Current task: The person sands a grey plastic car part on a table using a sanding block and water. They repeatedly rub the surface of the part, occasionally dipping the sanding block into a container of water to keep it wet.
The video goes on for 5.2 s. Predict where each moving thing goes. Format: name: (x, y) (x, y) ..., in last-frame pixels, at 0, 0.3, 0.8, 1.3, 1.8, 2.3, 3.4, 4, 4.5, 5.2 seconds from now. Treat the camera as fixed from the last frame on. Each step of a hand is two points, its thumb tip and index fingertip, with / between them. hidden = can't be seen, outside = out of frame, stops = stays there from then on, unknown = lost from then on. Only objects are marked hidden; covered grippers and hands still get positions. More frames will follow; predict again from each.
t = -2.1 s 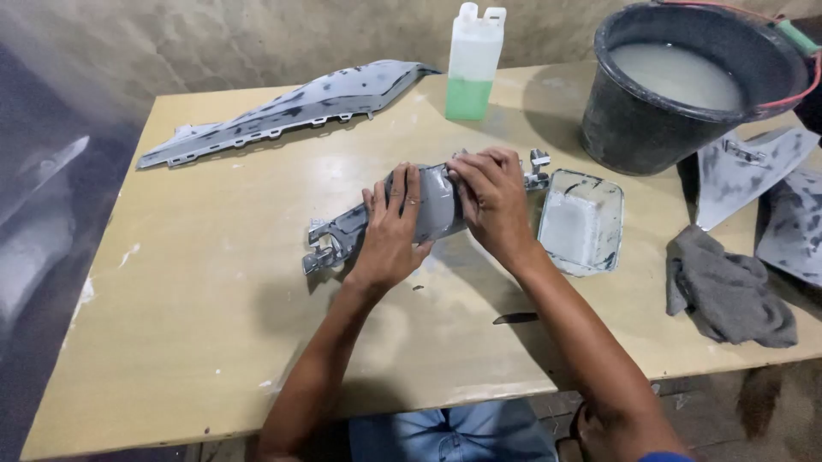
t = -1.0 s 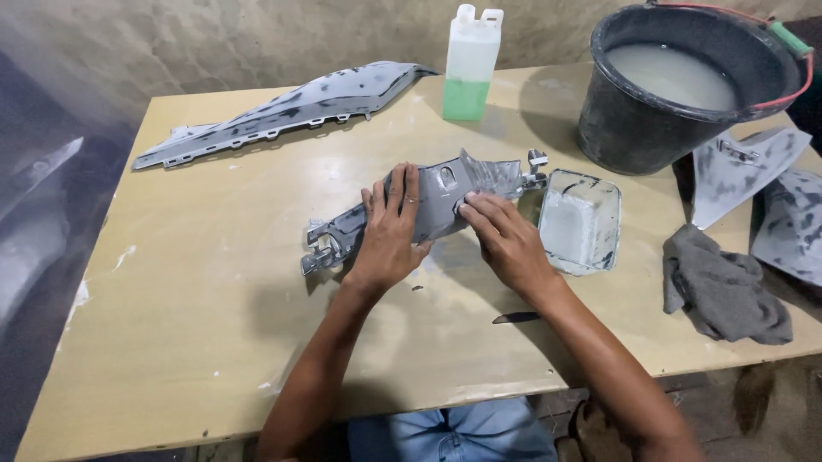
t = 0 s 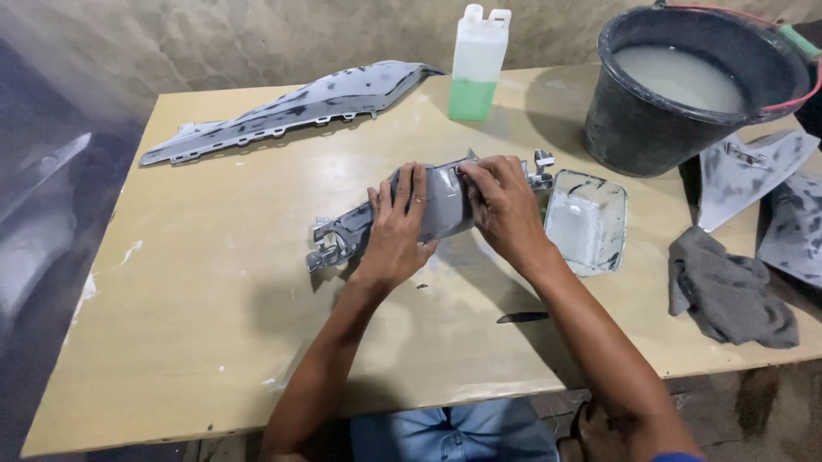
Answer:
small dark red sandpaper piece: (462, 177) (457, 179) (455, 177) (465, 174) (450, 187) (454, 192) (455, 198) (456, 190) stops
right hand: (470, 181)/(460, 167) (462, 184)/(451, 165) (459, 184)/(453, 170) (470, 179)/(460, 161) (462, 197)/(445, 177) (462, 201)/(456, 187) (467, 209)/(450, 197) (461, 212)/(438, 200) (472, 194)/(454, 174) (460, 210)/(456, 178)

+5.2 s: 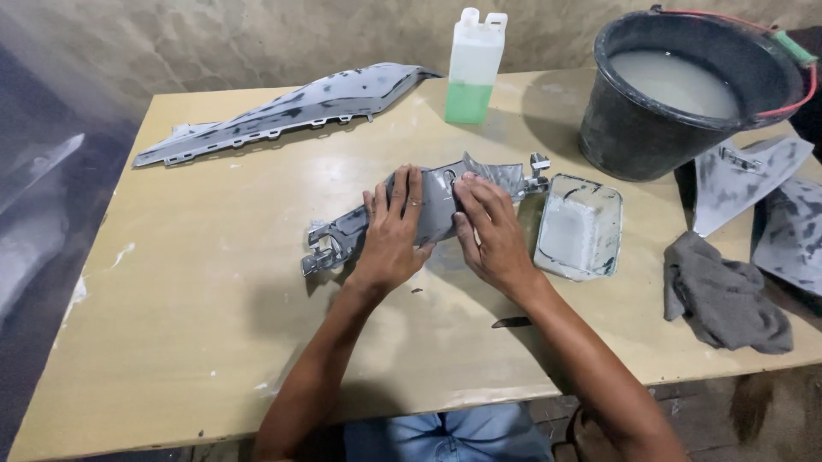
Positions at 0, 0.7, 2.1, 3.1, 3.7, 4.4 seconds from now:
small dark red sandpaper piece: (457, 190) hidden hidden (448, 223) (458, 193) (454, 199)
right hand: (458, 214)/(454, 182) (444, 195)/(432, 176) (452, 223)/(438, 201) (460, 233)/(444, 220) (466, 201)/(456, 185) (460, 211)/(453, 197)

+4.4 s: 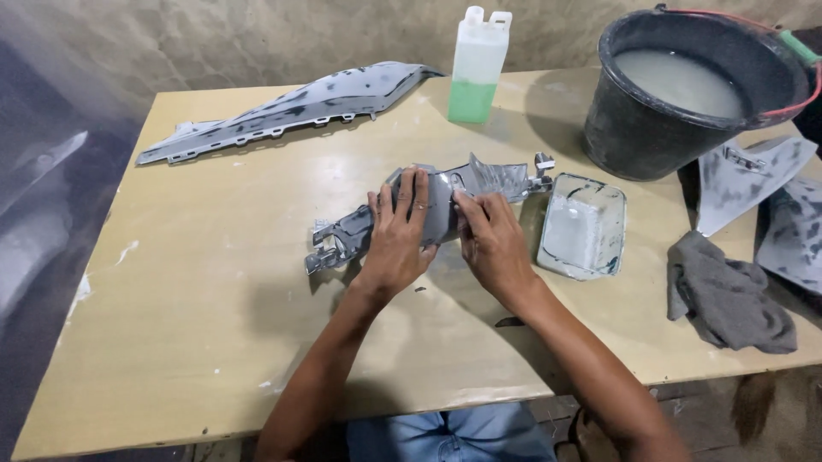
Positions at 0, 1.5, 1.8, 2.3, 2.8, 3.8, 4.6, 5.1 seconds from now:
small dark red sandpaper piece: (456, 198) (465, 203) (469, 211) (463, 209) (464, 200) (473, 216) (473, 208) (469, 211)
left hand: (430, 246)/(426, 174) (436, 250)/(444, 185) stops
right hand: (462, 210)/(456, 196) (464, 209)/(469, 200) (466, 218)/(472, 210) (460, 214)/(465, 207) (463, 204)/(466, 196) (473, 221)/(477, 214) (474, 216)/(479, 202) (473, 215)/(473, 204)

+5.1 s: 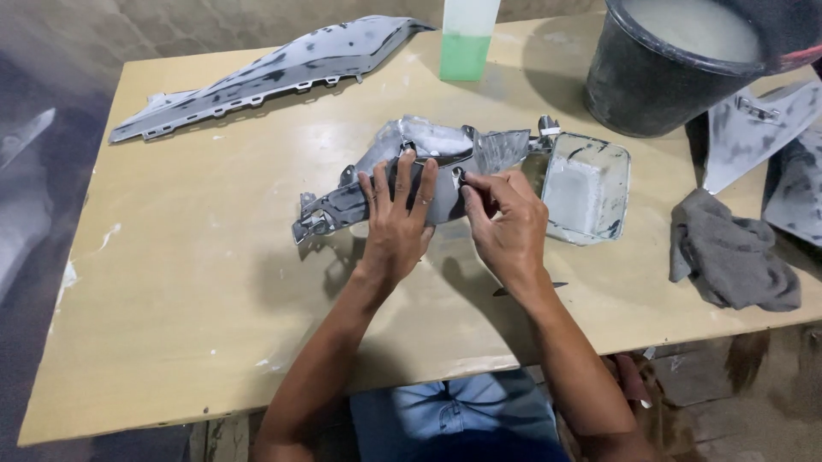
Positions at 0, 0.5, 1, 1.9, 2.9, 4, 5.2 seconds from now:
small dark red sandpaper piece: (464, 182) (467, 184) (465, 192) (483, 186) (474, 187) (476, 181) (462, 180)
right hand: (468, 187)/(467, 175) (469, 190)/(470, 177) (470, 195)/(466, 188) (489, 179)/(493, 170) (484, 188)/(483, 168) (478, 186)/(481, 175) (460, 183)/(468, 172)

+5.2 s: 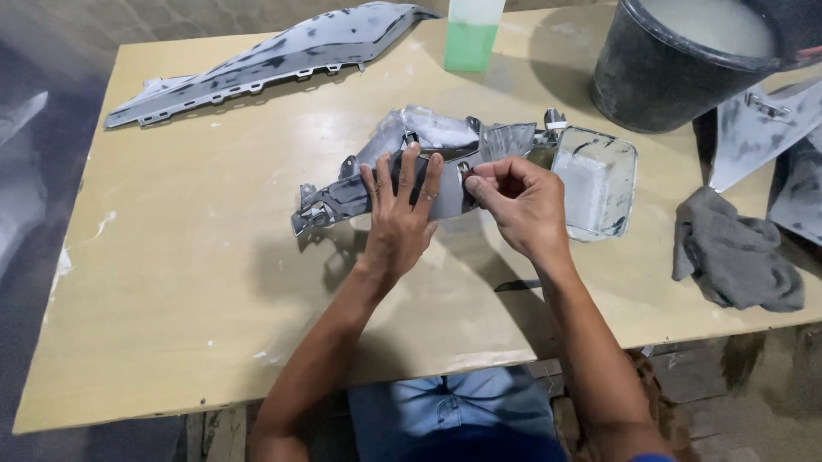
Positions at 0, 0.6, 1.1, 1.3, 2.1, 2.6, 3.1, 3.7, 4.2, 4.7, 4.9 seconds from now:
small dark red sandpaper piece: (467, 177) (465, 175) (466, 189) (464, 174) (531, 163) (536, 159) (541, 155) (456, 148) (451, 148) (449, 147) (465, 189)
left hand: (430, 219)/(441, 156) (429, 221)/(441, 157) (430, 219)/(442, 155) (429, 221)/(443, 157) (431, 214)/(438, 154) (429, 214)/(434, 150) (427, 214)/(428, 144) (422, 215)/(422, 142) stops
right hand: (465, 180)/(474, 168) (465, 182)/(470, 168) (467, 191)/(473, 180) (463, 179)/(470, 169) (536, 168)/(540, 166) (569, 194)/(560, 193) (550, 171)/(538, 150) (477, 164)/(455, 156) (453, 198)/(444, 156) (462, 188)/(445, 152) (466, 239)/(452, 205)

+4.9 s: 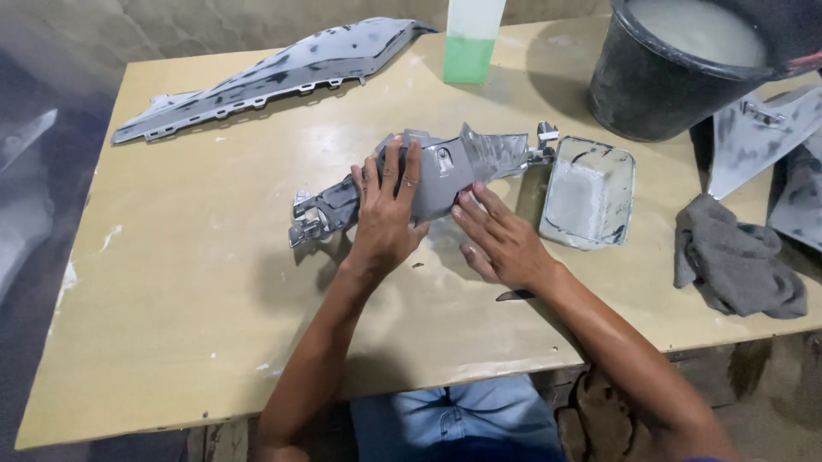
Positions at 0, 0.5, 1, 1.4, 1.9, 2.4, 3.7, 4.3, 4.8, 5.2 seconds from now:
small dark red sandpaper piece: (462, 195) (463, 177) (460, 184) (454, 173) (442, 143) (440, 141) (455, 179) (445, 171) (445, 176) (450, 169)
right hand: (465, 245)/(450, 211) (455, 240)/(450, 197) (469, 219)/(451, 202) (458, 193)/(443, 183) (432, 194)/(440, 139) (426, 197)/(435, 136) (447, 229)/(447, 187) (430, 230)/(430, 178) (427, 238)/(429, 185) (415, 234)/(434, 178)

